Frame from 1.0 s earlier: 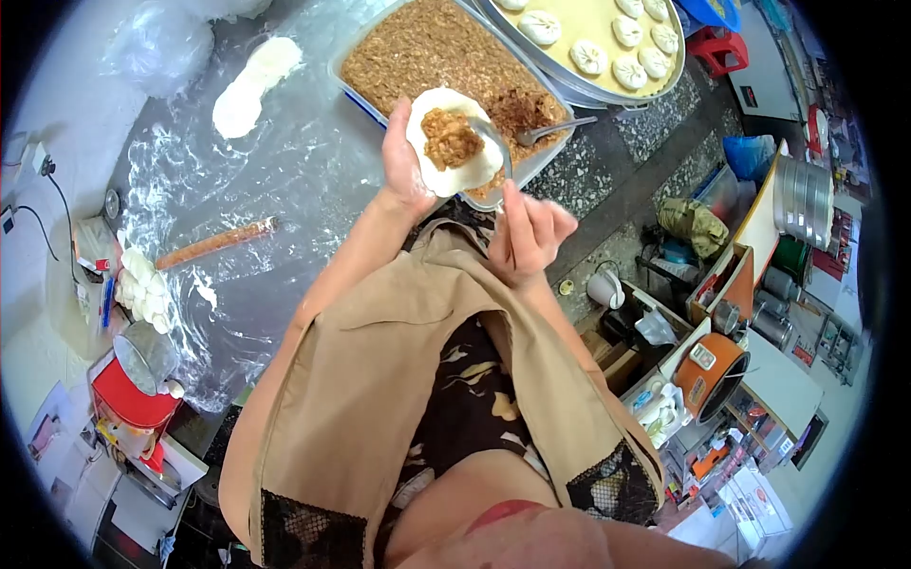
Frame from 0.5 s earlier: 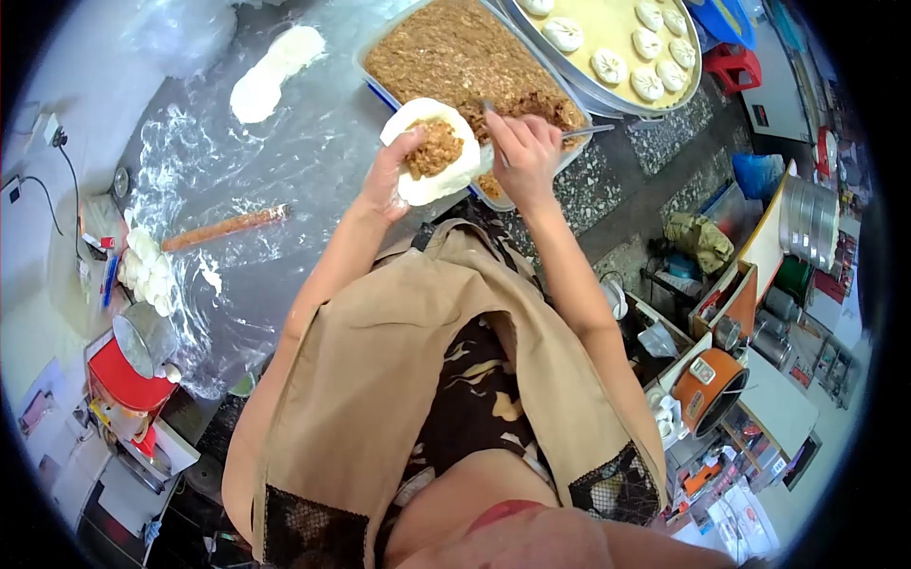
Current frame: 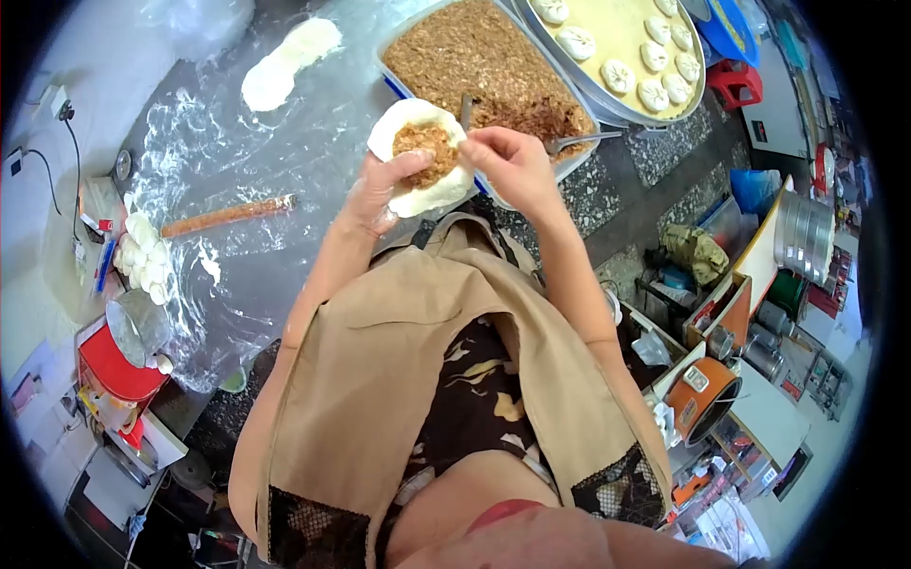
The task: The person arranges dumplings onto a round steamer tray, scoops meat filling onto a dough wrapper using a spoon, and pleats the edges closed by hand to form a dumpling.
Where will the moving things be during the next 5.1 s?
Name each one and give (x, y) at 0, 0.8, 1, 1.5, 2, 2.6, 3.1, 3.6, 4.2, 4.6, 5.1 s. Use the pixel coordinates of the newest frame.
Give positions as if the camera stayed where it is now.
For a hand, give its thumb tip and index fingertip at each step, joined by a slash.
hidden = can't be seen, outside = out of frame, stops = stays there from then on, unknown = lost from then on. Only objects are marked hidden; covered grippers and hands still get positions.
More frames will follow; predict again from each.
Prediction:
dough wrapper with meat filling: (421, 155) (446, 163) (450, 161) (450, 162) (450, 164) (451, 181) (454, 176) (454, 142) (466, 151) (468, 154) (472, 171)
left hand: (427, 156)/(432, 122) (455, 155)/(464, 128) (460, 151)/(469, 128) (459, 150)/(468, 128) (448, 131)/(465, 130) (469, 155)/(483, 156) (462, 143)/(483, 108) (466, 144)/(461, 111) (475, 143)/(484, 122) (477, 145)/(493, 136) (482, 155)/(498, 155)
right hand: (465, 147)/(465, 143) (485, 151)/(484, 132) (494, 150)/(495, 139) (494, 149)/(497, 142) (496, 157)/(501, 149) (493, 165)/(499, 157) (501, 166)/(509, 156) (503, 153)/(511, 148) (511, 170)/(517, 145) (505, 163)/(510, 150) (503, 179)/(510, 167)

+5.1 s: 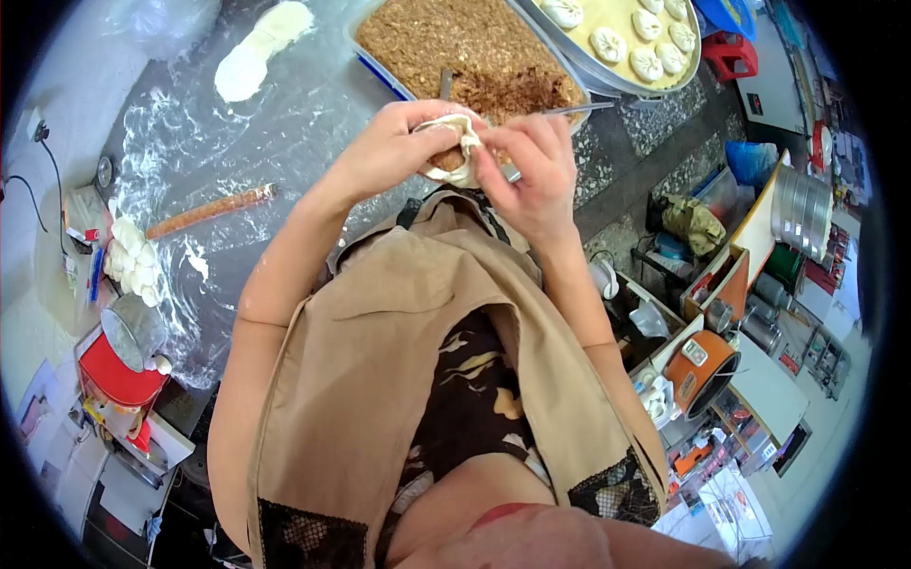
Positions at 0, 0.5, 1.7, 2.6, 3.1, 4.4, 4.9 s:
dough wrapper with meat filling: (450, 151) (460, 160) (462, 157) (448, 140) (438, 136) (423, 165) (429, 170)
left hand: (460, 134)/(478, 132) (466, 148)/(488, 131) (458, 139)/(481, 129) (441, 126)/(460, 106) (433, 129)/(457, 109) (438, 106)/(466, 134) (413, 90)/(474, 120)
right hand: (484, 159)/(491, 145) (485, 160)/(494, 150) (490, 164)/(495, 153) (472, 147)/(480, 135) (458, 148)/(461, 133) (453, 184)/(439, 165) (461, 170)/(453, 155)

